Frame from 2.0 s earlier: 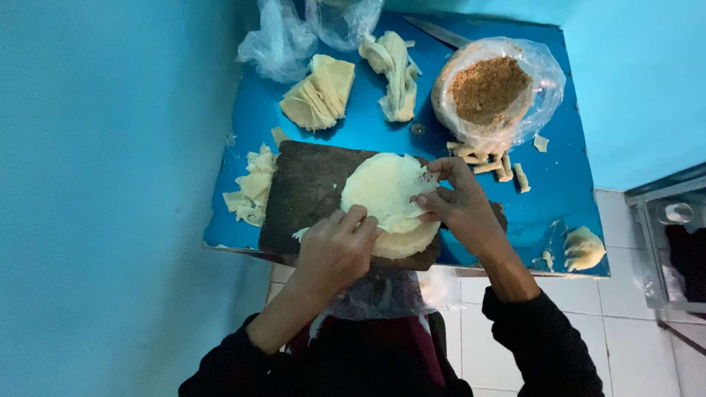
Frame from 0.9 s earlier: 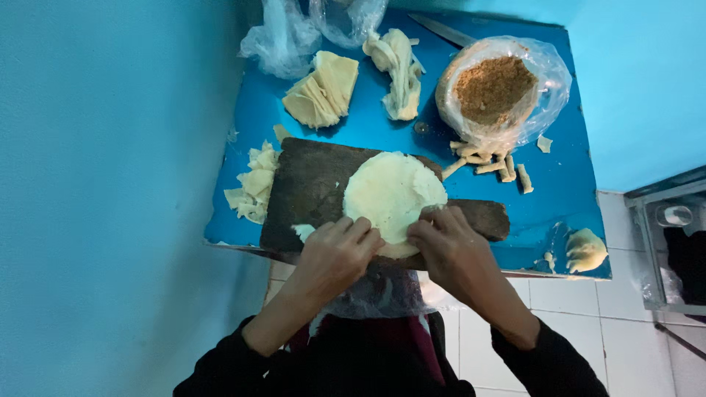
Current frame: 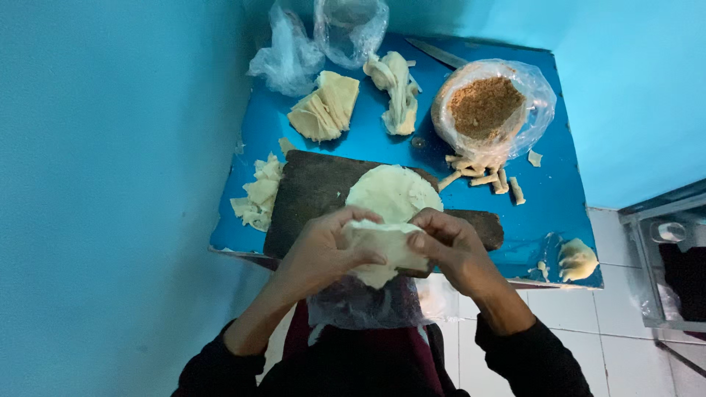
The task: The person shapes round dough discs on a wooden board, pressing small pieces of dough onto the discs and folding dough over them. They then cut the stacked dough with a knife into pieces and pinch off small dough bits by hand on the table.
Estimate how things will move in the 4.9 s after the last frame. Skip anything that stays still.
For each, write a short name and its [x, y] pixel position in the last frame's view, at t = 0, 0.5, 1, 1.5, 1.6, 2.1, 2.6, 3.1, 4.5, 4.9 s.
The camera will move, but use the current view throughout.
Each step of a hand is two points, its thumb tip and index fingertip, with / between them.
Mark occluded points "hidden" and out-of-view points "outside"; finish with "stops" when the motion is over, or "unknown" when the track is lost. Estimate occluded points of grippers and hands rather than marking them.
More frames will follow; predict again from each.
stack of round dough sheets: [394, 203] [394, 203] [394, 203] [394, 203] [394, 203] [394, 203] [394, 203] [388, 177] [409, 188] [402, 192]
single thin dough sheet: [386, 247] [392, 223] [416, 194] [413, 166] [406, 183] [399, 187] [395, 195] hidden hidden hidden
left hand: [378, 255]/[376, 228] [376, 217]/[376, 215] [404, 169]/[392, 176] [387, 185]/[393, 180] [378, 210]/[387, 201] [371, 215]/[380, 208] [388, 242]/[398, 230] [394, 254]/[406, 218] [374, 173]/[379, 148] [376, 206]/[382, 171]
right hand: [413, 236]/[411, 239] [431, 212]/[430, 213] [461, 168]/[459, 167] [441, 198]/[438, 188] [434, 215]/[428, 206] [430, 223]/[421, 213] [424, 172]/[433, 166] [402, 182]/[398, 147] [434, 206]/[441, 165] [424, 232]/[424, 224]

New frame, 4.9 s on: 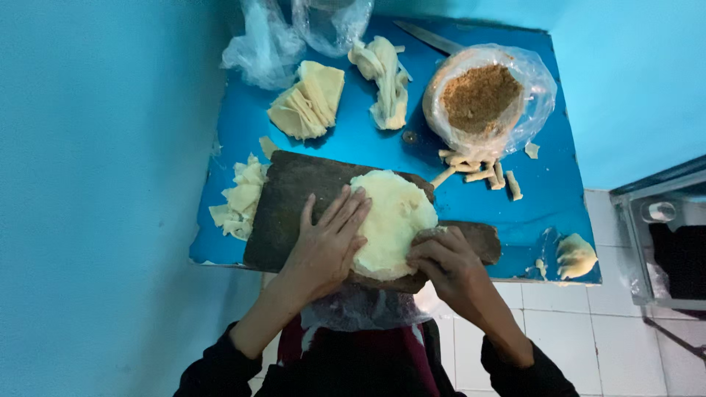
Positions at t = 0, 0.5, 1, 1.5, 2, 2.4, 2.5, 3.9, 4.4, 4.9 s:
stack of round dough sheets: [389, 225] [382, 224] [382, 211] [374, 210] [316, 217] stops
dark wooden cutting board: [307, 204] [298, 218] [306, 204] [271, 211] stops
bunch of small dough rolls: [478, 172] [478, 172] [478, 172] [478, 172] [457, 171] [453, 175] [455, 175] [355, 152] [327, 190] [290, 387]
left hand: [363, 239]/[367, 201] [370, 284]/[385, 243] [370, 231]/[332, 184] [357, 204]/[345, 193] [418, 198]/[411, 146] [448, 182]/[447, 148] [451, 175]/[460, 139] [273, 103]/[311, 80] [243, 160]/[277, 143] outside
right hand: [414, 264]/[413, 256] [409, 271]/[398, 251] [406, 261]/[406, 232] [442, 193]/[426, 168] [468, 186]/[497, 155] [429, 181]/[459, 150] [429, 180]/[456, 151] [432, 184]/[427, 165] [381, 181]/[378, 170] [309, 392]/[279, 372]

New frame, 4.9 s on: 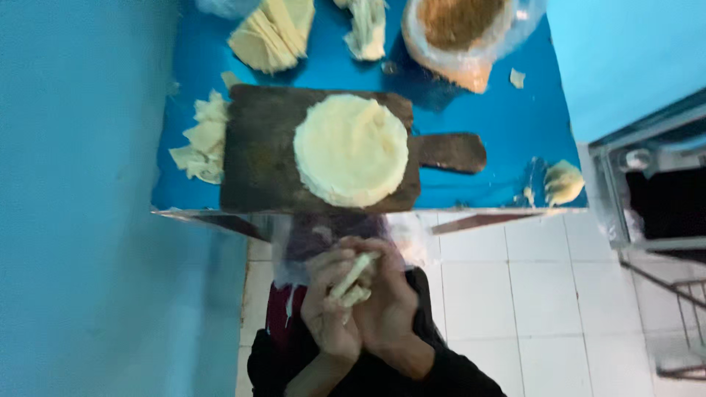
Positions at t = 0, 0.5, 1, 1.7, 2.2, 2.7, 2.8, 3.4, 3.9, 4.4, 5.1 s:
long kitchen knife: outside outside outside outside outside outside outside outside outside outside [395, 158]
bunch of small dough rolls: [355, 280] [397, 308] [409, 272] hidden hidden hidden hidden hidden hidden hidden hidden
left hand: [337, 295]/[351, 264] [422, 297]/[420, 274] [442, 274]/[453, 267] [351, 265]/[359, 248] [357, 255]/[366, 245] [377, 269]/[378, 245] [367, 274]/[367, 247] [369, 237]/[372, 225] [370, 202]/[376, 189] [371, 138]/[368, 109] [387, 155]/[379, 120]
right hand: [395, 255]/[364, 244] [412, 279]/[393, 277] [427, 260]/[412, 249] [434, 195]/[431, 200] [435, 196]/[438, 193] [426, 232]/[430, 200] [426, 238]/[424, 209] [531, 3]/outside outside [557, 49]/[568, 35] [404, 194]/[412, 165]

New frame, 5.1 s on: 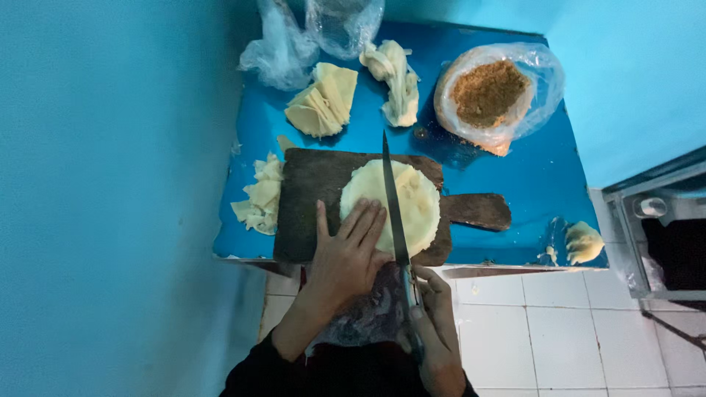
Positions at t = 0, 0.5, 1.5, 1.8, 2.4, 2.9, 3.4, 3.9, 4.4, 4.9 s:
long kitchen knife: [399, 243] [391, 251] [386, 248] [387, 254] [379, 257] [388, 239] [388, 236] [387, 222] [386, 230] [402, 238]
left hand: [390, 252]/[381, 211] [380, 249]/[381, 217] [381, 254]/[380, 220] [356, 234]/[356, 198] [381, 237]/[371, 193] [388, 238]/[376, 194] [387, 236]/[374, 189] [384, 236]/[376, 189] [393, 233]/[377, 184] [393, 224]/[384, 182]
right hand: [409, 302]/[419, 263] [389, 322]/[402, 275] [383, 320]/[399, 263] [386, 323]/[403, 263] [374, 338]/[397, 271] [383, 306]/[401, 239] [394, 306]/[407, 242] [392, 282]/[407, 219] [390, 300]/[403, 233] [409, 294]/[427, 230]

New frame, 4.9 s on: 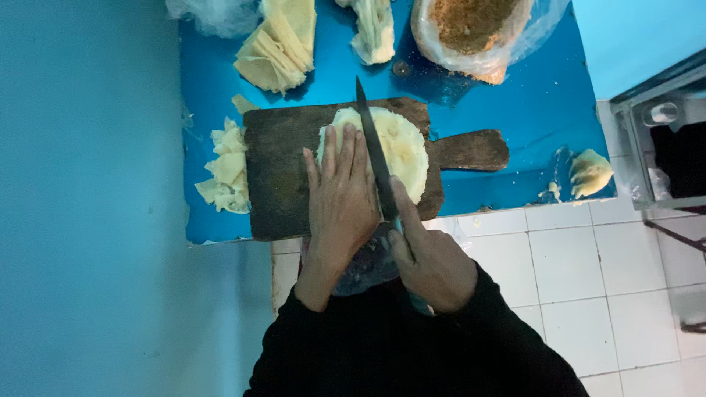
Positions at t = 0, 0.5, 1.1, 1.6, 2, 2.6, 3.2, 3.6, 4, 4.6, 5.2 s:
half-moon dough stack: hidden hidden hidden hidden hidden hidden hidden [369, 136] [374, 140] [356, 147] [366, 155]
long kitchen knife: [383, 185] [385, 183] [387, 168] [400, 185] [395, 169] [392, 152] [409, 213] [461, 271] [437, 181] [412, 183] [398, 146]
left hand: [371, 174]/[357, 132] [375, 174]/[363, 133] [373, 158]/[358, 117] [381, 150]/[365, 109] [382, 149]/[366, 108] [385, 155]/[370, 112] [382, 151]/[367, 106] [377, 144]/[325, 107] [377, 136]/[341, 116] [350, 127]/[324, 112] [354, 134]/[330, 114]
right hand: [390, 239]/[403, 176] [389, 261]/[401, 192] [397, 244]/[407, 179] [413, 255]/[416, 192] [403, 229]/[409, 162] [398, 217]/[404, 150] [422, 288]/[433, 223] [469, 335]/[477, 255] [445, 237]/[456, 166] [420, 244]/[433, 175] [405, 216]/[415, 150]

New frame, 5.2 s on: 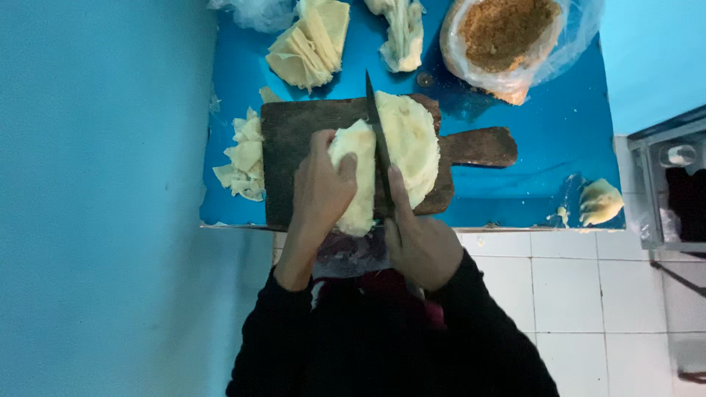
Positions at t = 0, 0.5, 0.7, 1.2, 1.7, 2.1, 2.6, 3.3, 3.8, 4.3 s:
half-moon dough stack: [354, 176] [317, 151] [310, 144] [310, 144] [310, 144] [310, 144] [310, 144] [310, 144] [328, 145] [335, 142]
long kitchen knife: [385, 171] [483, 159] [495, 148] [499, 142] stops
left hand: [347, 154]/[327, 132] [314, 133]/[280, 100] [380, 155]/[373, 127] [400, 197]/[383, 165] [401, 193]/[384, 169] [387, 166]/[375, 146] [420, 146]/[400, 121] [393, 152]/[390, 143] [325, 143]/[291, 112] [338, 130]/[323, 116]
right hand: [385, 237]/[401, 177] [507, 215]/[502, 174] [499, 195]/[502, 155] [413, 183]/[406, 157] [424, 191]/[414, 181] [434, 167]/[425, 152] [430, 171]/[432, 152] [435, 137]/[452, 111] [405, 174]/[393, 147] [392, 186]/[371, 162]

